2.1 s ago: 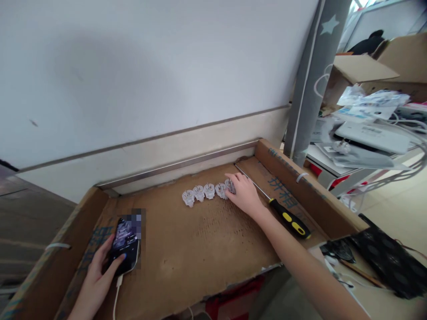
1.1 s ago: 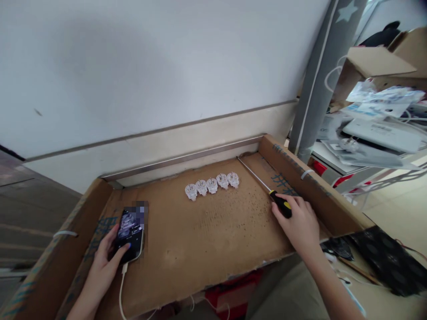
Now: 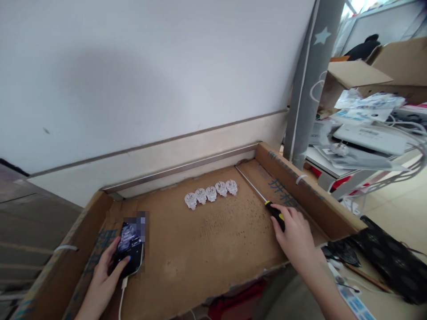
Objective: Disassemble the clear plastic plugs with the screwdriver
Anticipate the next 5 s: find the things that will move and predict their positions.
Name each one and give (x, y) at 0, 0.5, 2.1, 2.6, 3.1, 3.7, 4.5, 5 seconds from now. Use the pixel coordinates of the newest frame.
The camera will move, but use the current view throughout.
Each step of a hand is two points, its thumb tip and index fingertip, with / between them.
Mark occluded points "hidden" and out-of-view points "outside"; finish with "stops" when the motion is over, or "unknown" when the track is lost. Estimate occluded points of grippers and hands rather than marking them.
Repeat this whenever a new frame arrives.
black and yellow screwdriver: (273, 210) (270, 206) (270, 204) (270, 204) (270, 204) (270, 204) (270, 204) (246, 231)
clear plastic plug: (201, 196) (201, 196) (201, 196) (204, 194) (209, 197) (214, 193) (230, 179) (230, 179)
right hand: (275, 216)/(273, 206) (271, 212)/(270, 201) (211, 196)/(210, 187) (204, 197)/(206, 194) (214, 193)/(210, 189) (211, 193)/(214, 184) (276, 217)/(272, 203) (258, 247)/(246, 231)

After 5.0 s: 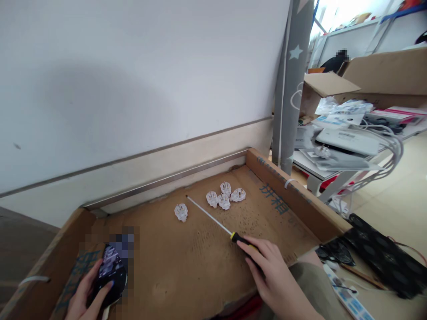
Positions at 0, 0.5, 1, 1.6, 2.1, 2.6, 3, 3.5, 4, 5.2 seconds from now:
black and yellow screwdriver: (240, 241) (258, 232) (255, 177) (195, 156) (210, 148) (228, 189) (262, 232) (264, 225) (266, 225) (236, 183)
clear plastic plug: (181, 212) (181, 212) (181, 212) (181, 212) (181, 212) (181, 212) (181, 212) (194, 222) (209, 236) (209, 236)
right hand: (253, 257)/(239, 241) (271, 253)/(271, 237) (255, 147)/(258, 159) (177, 138)/(190, 151) (187, 133)/(201, 147) (231, 184)/(234, 182) (276, 251)/(272, 240) (202, 225)/(192, 212) (279, 242)/(278, 225) (224, 133)/(237, 153)

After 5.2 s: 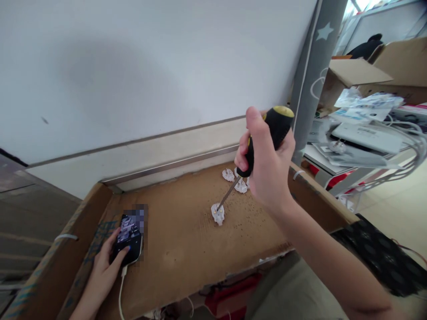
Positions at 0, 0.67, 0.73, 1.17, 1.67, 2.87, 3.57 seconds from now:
black and yellow screwdriver: (249, 164) (220, 154) (218, 153) (211, 152) stops
right hand: (247, 108)/(254, 134) (201, 122)/(209, 109) (201, 123)/(208, 112) (203, 139)/(188, 127) (183, 127)/(171, 94) (214, 139)/(189, 130) (214, 142)/(188, 129)

